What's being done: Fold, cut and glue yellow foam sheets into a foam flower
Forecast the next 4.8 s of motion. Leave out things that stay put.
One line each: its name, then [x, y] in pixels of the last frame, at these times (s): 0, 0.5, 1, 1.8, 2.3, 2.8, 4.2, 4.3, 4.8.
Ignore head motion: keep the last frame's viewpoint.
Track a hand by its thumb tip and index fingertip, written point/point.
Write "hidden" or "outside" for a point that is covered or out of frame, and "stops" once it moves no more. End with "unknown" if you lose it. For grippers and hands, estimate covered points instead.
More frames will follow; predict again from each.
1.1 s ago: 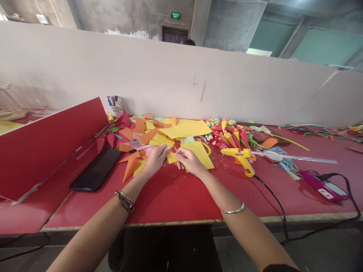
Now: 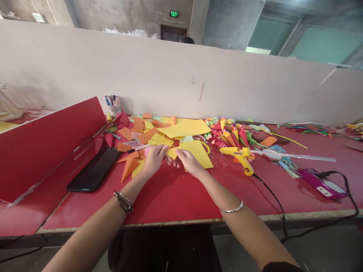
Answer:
small folded yellow piece: [172, 153] [172, 158] [169, 156] [169, 160] [169, 152] [168, 148] stops
yellow foam sheet: [197, 154] [197, 154] [197, 154] [197, 154] [197, 154] [193, 155] [172, 188] [170, 185] [180, 195]
left hand: [170, 147]/[168, 155] [172, 152]/[169, 159] [170, 151]/[169, 156] [173, 151]/[166, 161] [170, 148]/[166, 157] [164, 154]/[161, 140] [170, 179]/[170, 189] [169, 181]/[168, 189] [166, 188]/[172, 171]
right hand: [176, 149]/[174, 161] [172, 155]/[179, 166] [170, 159]/[178, 170] [168, 160]/[175, 172] [172, 155]/[174, 166] [208, 167]/[193, 156] [190, 202]/[179, 198] [187, 212]/[177, 198] [200, 201]/[188, 207]

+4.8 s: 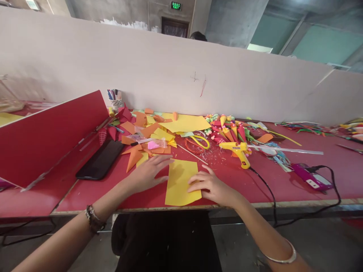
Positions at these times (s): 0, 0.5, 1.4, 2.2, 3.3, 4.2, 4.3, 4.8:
yellow foam sheet: [183, 182] [178, 179] [174, 176] [174, 176] [174, 175] [179, 173] [180, 172] [185, 170]
left hand: [169, 177]/[174, 163] [170, 183]/[177, 167] [173, 192]/[175, 163] [172, 195]/[176, 164] [166, 199]/[176, 181] [163, 200]/[176, 180] [163, 200]/[176, 180] [159, 192]/[179, 183]
right hand: [200, 189]/[189, 194] [184, 177]/[188, 183] [176, 170]/[180, 174] [176, 170]/[176, 171] [177, 169]/[179, 170] [197, 188]/[185, 182] [202, 184]/[191, 179] [200, 186]/[190, 175]

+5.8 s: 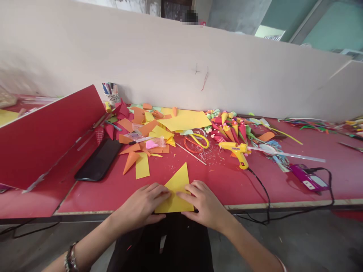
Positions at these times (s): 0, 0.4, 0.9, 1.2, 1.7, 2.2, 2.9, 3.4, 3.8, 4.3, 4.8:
yellow foam sheet: [177, 193] [176, 188] [177, 183] [176, 182] [177, 181] [176, 182] [175, 182] [175, 183] [172, 180] [181, 185] [182, 185]
left hand: [163, 216]/[173, 196] [165, 202]/[173, 193] [166, 191]/[161, 194] [164, 189]/[154, 194] [162, 193]/[176, 191] [148, 205]/[165, 194] [148, 209]/[164, 194] [149, 211]/[165, 195] [156, 190]/[167, 181] [172, 188]/[176, 177] [175, 184]/[177, 170]
right hand: [183, 213]/[177, 193] [185, 197]/[180, 195] [181, 189]/[185, 191] [182, 187]/[188, 191] [182, 186]/[186, 190] [183, 186]/[186, 179] [185, 206]/[180, 191] [184, 192]/[180, 176] [185, 182]/[178, 184] [189, 170]/[182, 174] [187, 172]/[185, 165]

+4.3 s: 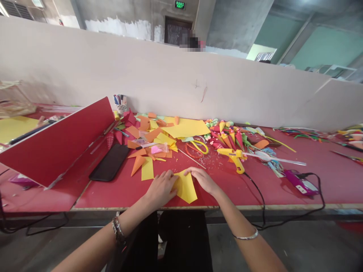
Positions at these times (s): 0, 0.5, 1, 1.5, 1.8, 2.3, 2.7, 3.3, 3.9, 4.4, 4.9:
yellow foam sheet: [184, 186] [184, 187] [184, 188] [182, 189] [180, 188] [180, 189] [180, 188] [172, 179] [177, 190] [178, 195] [177, 186]
yellow foam offcut strip: hidden hidden hidden hidden [191, 188] [200, 196] [193, 180] [142, 133] [146, 141] stops
left hand: [175, 188]/[178, 179] [178, 185]/[180, 173] [179, 184]/[180, 175] [178, 185]/[181, 174] [179, 185]/[181, 173] [179, 185]/[180, 174] [183, 179]/[182, 173] [139, 137]/[136, 135] [167, 214]/[176, 189] [168, 204]/[177, 198] [167, 189]/[161, 194]
right hand: [190, 172]/[185, 176] [189, 174]/[187, 168] [190, 177]/[187, 174] [190, 183]/[188, 175] [194, 183]/[190, 179] [206, 191]/[202, 191] [198, 176]/[193, 174] [179, 186]/[179, 166] [188, 185]/[182, 189] [190, 202]/[181, 196] [187, 185]/[191, 193]

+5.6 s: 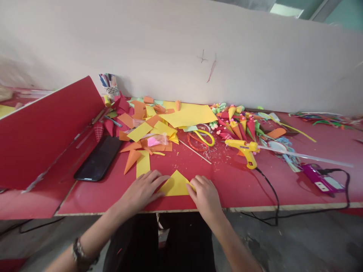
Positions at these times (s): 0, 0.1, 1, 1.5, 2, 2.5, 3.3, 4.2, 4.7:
yellow foam sheet: [176, 185] [176, 185] [178, 185] [178, 187] [180, 178] [180, 172] [179, 187] [176, 169] [170, 145]
left hand: [165, 190]/[169, 180] [165, 194]/[175, 183] [155, 199]/[177, 181] [156, 198]/[178, 182] [166, 199]/[179, 163] [172, 182]/[176, 157] [162, 189]/[178, 185] [160, 177]/[166, 174] [159, 153]/[157, 154]
right hand: [190, 183]/[192, 190] [189, 183]/[192, 190] [168, 208]/[158, 197] [193, 208]/[188, 195] [192, 198]/[196, 177] [190, 176]/[188, 163] [194, 196]/[182, 189] [198, 175]/[186, 172] [189, 149]/[185, 150]

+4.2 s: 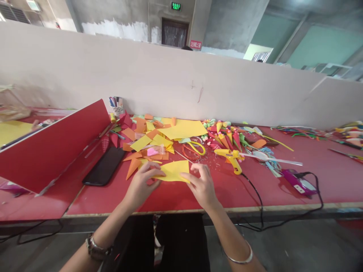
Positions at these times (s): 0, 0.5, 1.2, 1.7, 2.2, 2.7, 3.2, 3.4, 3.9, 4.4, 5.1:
yellow foam sheet: [172, 171] [167, 151] [178, 149] [174, 144] [172, 145] [171, 146] [170, 148] [169, 148] stops
left hand: [159, 178]/[164, 176] [158, 157]/[156, 158] [169, 149]/[167, 146] [164, 146]/[162, 142] [169, 151]/[169, 155] [170, 153]/[170, 157] [171, 155]/[170, 155] [171, 156]/[171, 155] [171, 152]/[169, 156] [173, 152]/[170, 158] [172, 152]/[165, 162]
right hand: [189, 176]/[180, 174] [182, 155]/[179, 155] [179, 147]/[179, 148] [177, 149]/[176, 155] [174, 150]/[174, 156] [173, 153]/[173, 158] [173, 154]/[173, 154] [173, 153]/[173, 154] [171, 154]/[172, 154] [175, 150]/[174, 156] [178, 148]/[178, 157]

